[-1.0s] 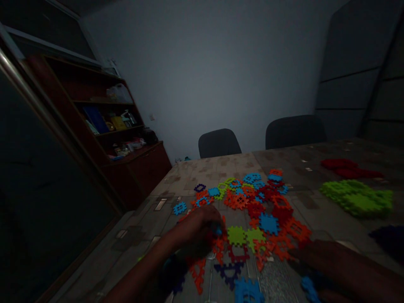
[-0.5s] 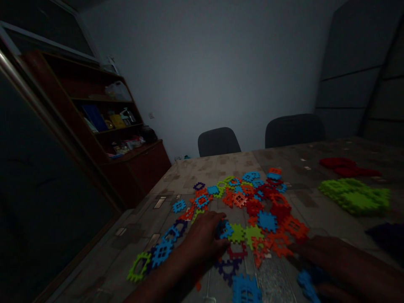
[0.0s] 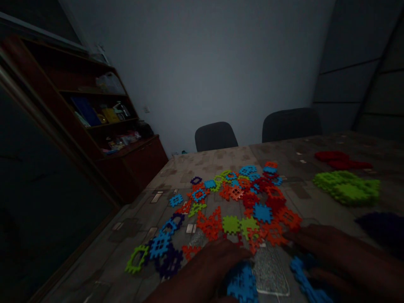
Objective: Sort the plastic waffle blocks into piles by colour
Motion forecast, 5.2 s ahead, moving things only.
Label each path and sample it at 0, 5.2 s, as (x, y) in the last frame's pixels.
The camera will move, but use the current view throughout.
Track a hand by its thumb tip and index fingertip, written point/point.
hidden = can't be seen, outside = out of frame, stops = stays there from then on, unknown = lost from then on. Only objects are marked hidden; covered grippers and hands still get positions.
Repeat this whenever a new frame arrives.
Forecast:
stack of blue waffle blocks: (307, 281) (293, 156)
left hand: outside/(250, 255) (265, 167)/(266, 161)
right hand: (312, 271)/(289, 241) (288, 162)/(285, 158)

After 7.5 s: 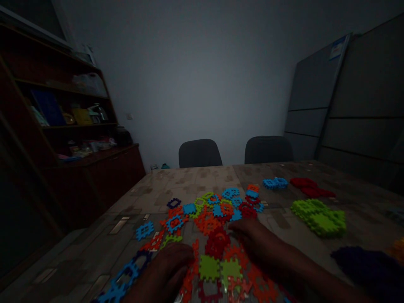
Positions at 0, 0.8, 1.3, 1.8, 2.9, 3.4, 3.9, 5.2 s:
solid blue square waffle block: (218, 210) (220, 211) (221, 215) (211, 220) hidden hidden hidden hidden
solid blue square waffle block: (252, 194) (252, 194) (252, 194) (252, 194) (252, 194) (252, 194) (247, 194) outside
left hand: (186, 266)/(196, 264) (223, 216)/(223, 203) (222, 218)/(222, 205) (209, 228)/(210, 204) unknown
right hand: (235, 234)/(232, 242) (250, 228)/(234, 202) outside/(262, 263) outside/(261, 282) (300, 280)/(282, 258) (261, 222)/(254, 213) (245, 199)/(247, 194) outside

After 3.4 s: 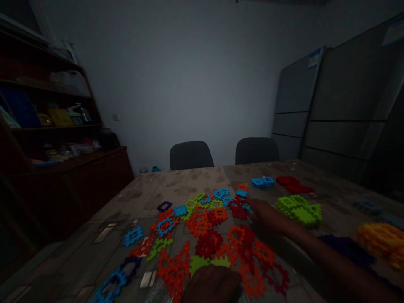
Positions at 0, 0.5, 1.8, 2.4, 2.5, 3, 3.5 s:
solid blue square waffle block: (241, 194) (237, 194) outside outside outside outside outside
solid blue square waffle block: (181, 211) (181, 211) hidden hidden (182, 207) (183, 211) (206, 245)
right hand: (249, 220)/(243, 211) (235, 199)/(237, 194) outside/(254, 302) (252, 300)/(249, 302) outside outside outside/(240, 291)

